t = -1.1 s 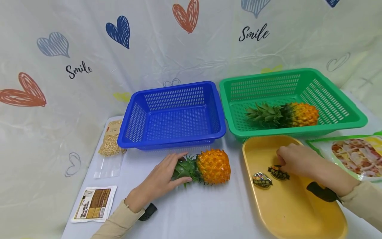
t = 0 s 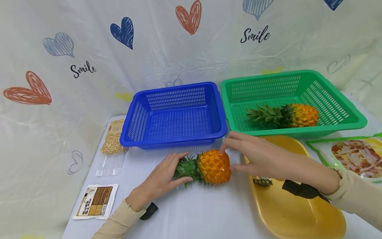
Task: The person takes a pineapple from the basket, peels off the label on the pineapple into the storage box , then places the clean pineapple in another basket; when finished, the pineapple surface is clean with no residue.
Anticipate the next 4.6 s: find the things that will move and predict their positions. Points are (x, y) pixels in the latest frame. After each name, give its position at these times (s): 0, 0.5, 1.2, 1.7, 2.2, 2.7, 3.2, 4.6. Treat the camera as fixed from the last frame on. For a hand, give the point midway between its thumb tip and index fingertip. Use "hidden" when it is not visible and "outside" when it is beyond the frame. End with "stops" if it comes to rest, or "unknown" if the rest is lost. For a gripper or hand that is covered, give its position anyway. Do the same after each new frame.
pineapple with green crown: (206, 168) (206, 169) (204, 171) (203, 172) (213, 168) (254, 120) (265, 77) (270, 93)
left hand: (195, 166) (195, 168) (195, 169) (195, 170) (189, 157) (193, 148) (242, 146) (248, 123)
right hand: (231, 164) (215, 170) (213, 172) (213, 175) (224, 173) (269, 127) (280, 85) (286, 95)

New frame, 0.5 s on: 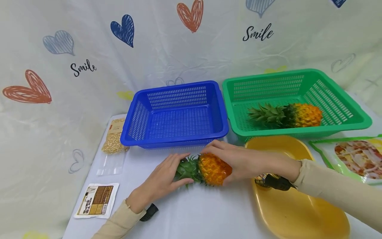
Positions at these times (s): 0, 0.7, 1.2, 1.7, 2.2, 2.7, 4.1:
pineapple with green crown: (207, 169) (205, 171) (204, 172) (214, 168) (256, 120) (267, 76) (273, 92)
left hand: (197, 168) (196, 168) (196, 170) (190, 157) (194, 148) (244, 146) (250, 123)
right hand: (216, 170) (214, 172) (215, 175) (225, 174) (272, 128) (283, 84) (288, 94)

